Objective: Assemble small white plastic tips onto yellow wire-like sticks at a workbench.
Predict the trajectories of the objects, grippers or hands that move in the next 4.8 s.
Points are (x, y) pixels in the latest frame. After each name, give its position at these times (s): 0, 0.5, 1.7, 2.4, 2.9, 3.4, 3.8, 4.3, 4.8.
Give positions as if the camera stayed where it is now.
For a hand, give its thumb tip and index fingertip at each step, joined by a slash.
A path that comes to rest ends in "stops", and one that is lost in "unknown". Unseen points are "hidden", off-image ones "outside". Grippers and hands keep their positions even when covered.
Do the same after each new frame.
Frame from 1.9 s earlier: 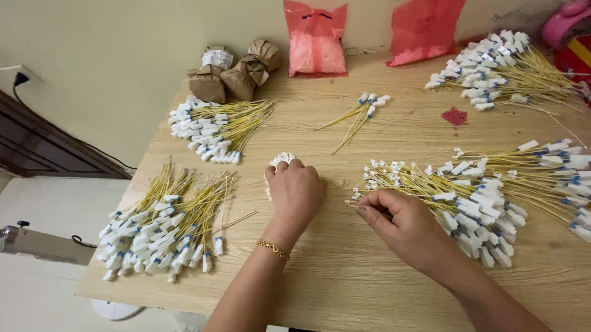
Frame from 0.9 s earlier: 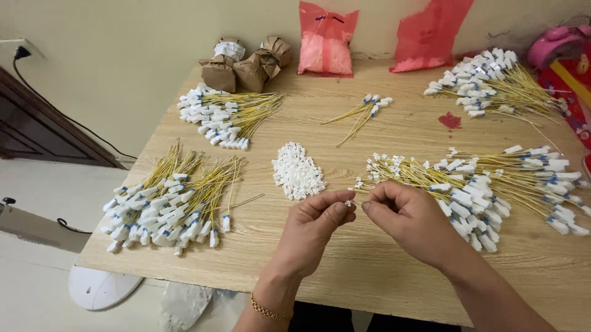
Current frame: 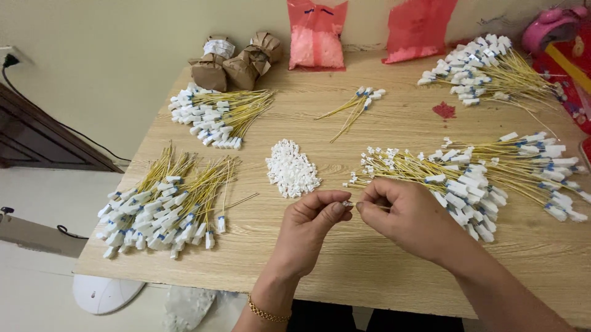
yellow wire with white connector: (369, 206) (374, 207) (376, 208) (377, 207) (375, 188) (375, 188) hidden hidden hidden
yellow wire with white connector: (352, 122) (352, 122) (352, 122) (352, 122) (350, 124) (356, 143) (387, 196) (344, 199) (342, 199)
small white plastic tip: (346, 203) (351, 207) (353, 208) (359, 206) (341, 181) (341, 181) hidden hidden hidden
left hand: (342, 208)/(347, 198) (344, 211)/(351, 203) (349, 213)/(353, 204) (351, 214)/(359, 208) (351, 222)/(349, 201) (344, 181)/(329, 151) (344, 209)/(346, 213) (334, 206)/(336, 205) (335, 204)/(339, 204)
right hand: (364, 210)/(365, 217) (364, 213)/(367, 218) (362, 213)/(364, 218) (367, 210)/(369, 216) (366, 110)/(361, 110) (379, 150)/(378, 145) (421, 203)/(413, 203) (352, 201)/(350, 205) (352, 201)/(347, 204)

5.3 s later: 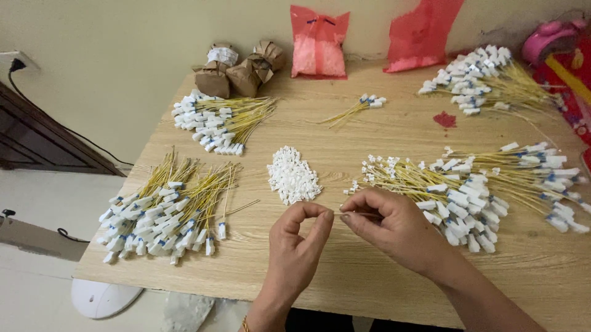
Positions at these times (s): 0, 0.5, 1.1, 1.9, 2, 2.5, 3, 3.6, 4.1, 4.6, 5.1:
yellow wire with white connector: (356, 213) (351, 196) (364, 194) (360, 206) (361, 207) (372, 209) (374, 211) (374, 211) (371, 212) (360, 212) (387, 232)
left hand: (330, 216)/(330, 219) (314, 175)/(312, 166) (318, 172)/(316, 172) (339, 214)/(342, 204) (339, 213)/(344, 204) (342, 214)/(345, 206) (342, 215)/(346, 209) (343, 216)/(346, 208) (344, 214)/(347, 206) (340, 219)/(341, 203) (348, 252)/(351, 233)
right hand: (348, 223)/(346, 220) (352, 204)/(351, 207) (369, 201)/(366, 206) (363, 212)/(362, 218) (365, 213)/(366, 218) (365, 216)/(367, 219) (364, 215)/(367, 220) (364, 216)/(368, 222) (357, 217)/(360, 222) (370, 210)/(367, 212) (376, 110)/(373, 103)

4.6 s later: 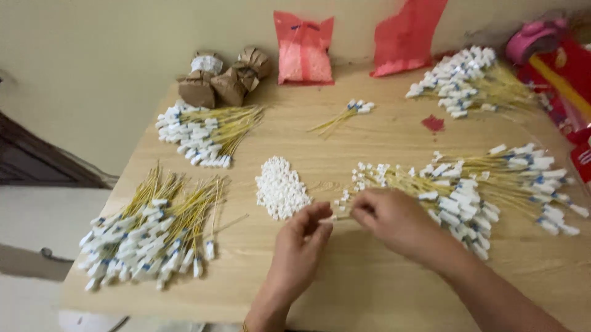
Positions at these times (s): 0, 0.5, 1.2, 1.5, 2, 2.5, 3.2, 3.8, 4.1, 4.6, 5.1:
yellow wire with white connector: (349, 219) (376, 237) (376, 237) (376, 237) (376, 237) hidden hidden hidden hidden hidden hidden
yellow wire with white connector: (334, 120) (332, 120) (338, 126) (337, 207) (362, 225) (341, 226) (342, 237) (346, 223) (356, 216) (350, 216) (362, 224)
small white plastic tip: (333, 218) (332, 206) (332, 206) hidden hidden hidden hidden hidden hidden hidden hidden
left hand: (328, 228)/(329, 210) (340, 257)/(343, 237) (322, 204)/(311, 176) (338, 212)/(336, 208) (330, 233)/(327, 234) (326, 232)/(334, 224) (324, 240)/(326, 242) (315, 196)/(308, 185) (309, 188)/(303, 188) (323, 212)/(332, 204) (326, 218)/(336, 210)
right hand: (358, 217)/(356, 218) (361, 111)/(358, 104) (366, 130)/(365, 127) (362, 211)/(357, 202) (366, 229)/(358, 207) (348, 229)/(344, 231) (346, 245)/(340, 242) (352, 230)/(350, 234) (361, 224)/(357, 227) (354, 222)/(353, 231) (356, 231)/(358, 237)

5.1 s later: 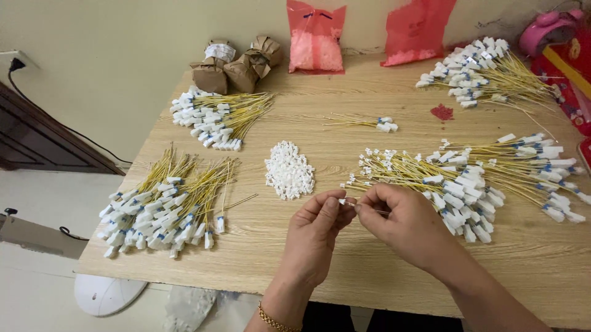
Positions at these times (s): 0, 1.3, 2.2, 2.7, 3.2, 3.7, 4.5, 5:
yellow wire with white connector: (368, 208) (371, 213) (367, 207) (381, 227) (381, 227) (381, 227) hidden hidden
yellow wire with white connector: (356, 119) (356, 119) (356, 119) (356, 119) (355, 125) (356, 181) (339, 206) (343, 205)
left hand: (333, 201)/(343, 194) (338, 206)/(347, 201) (343, 203)/(350, 200) (339, 217)/(339, 205) (339, 225)/(338, 207) (358, 190)/(350, 166) (332, 209)/(332, 210) (331, 210)/(332, 203)
right hand: (362, 214)/(363, 220) (361, 219)/(369, 224) (358, 208)/(360, 218) (370, 171)/(376, 182) (378, 125)/(380, 125) (380, 189)/(372, 176) (344, 214)/(339, 205) (352, 209)/(347, 210)

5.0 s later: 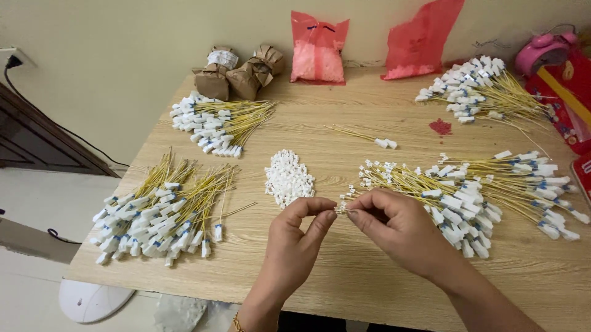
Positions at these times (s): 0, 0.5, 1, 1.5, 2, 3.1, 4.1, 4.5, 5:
yellow wire with white connector: (345, 212) (348, 213) (354, 216) (361, 208) (361, 207) (368, 211) (372, 214) (373, 214) (371, 226)
small white plastic tip: hidden hidden hidden hidden hidden (343, 205) (346, 211) (349, 210) (354, 210)
left hand: (333, 216)/(335, 209) (334, 215)/(336, 215) (303, 213)/(306, 206) (313, 173)/(305, 180) (310, 176)/(304, 176) (334, 204)/(343, 199) (340, 210)/(347, 208) (343, 211)/(348, 206) (348, 213)/(354, 206)
right hand: (354, 217)/(349, 217) (354, 220)/(351, 225) (352, 224)/(348, 227) (367, 214)/(364, 221) (365, 214)/(363, 220) (365, 215)/(364, 222) stops

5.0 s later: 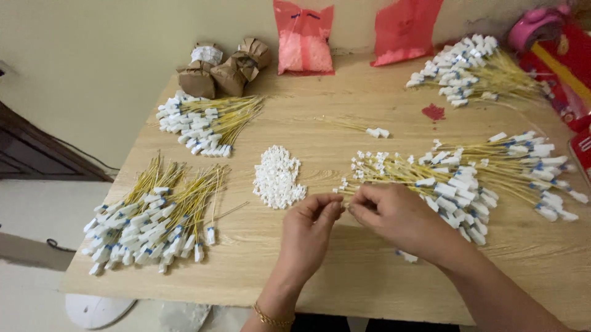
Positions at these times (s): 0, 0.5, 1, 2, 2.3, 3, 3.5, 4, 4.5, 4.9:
yellow wire with white connector: (348, 125) (344, 123) (345, 134) (340, 227) (354, 211) (327, 217) (329, 217) (327, 219) (324, 221) (320, 236)
small white plastic tip: (344, 205) (329, 206) (329, 206) hidden hidden hidden hidden hidden hidden hidden
left hand: (337, 208)/(343, 200) (330, 215)/(326, 200) (328, 219)/(324, 201) (339, 231)/(339, 238) (311, 223)/(312, 230) (323, 225)/(328, 216) (321, 221)/(324, 218) (323, 223)/(327, 219) (319, 225)/(322, 228) (314, 244)/(316, 243)
right hand: (354, 211)/(356, 216) (370, 134)/(373, 127) (378, 138)/(379, 137) (369, 224)/(371, 221) (381, 216)/(386, 200) (346, 221)/(340, 221) (346, 222)/(343, 225) (337, 222)/(334, 225) (335, 227)/(331, 230) (329, 242)/(327, 242)

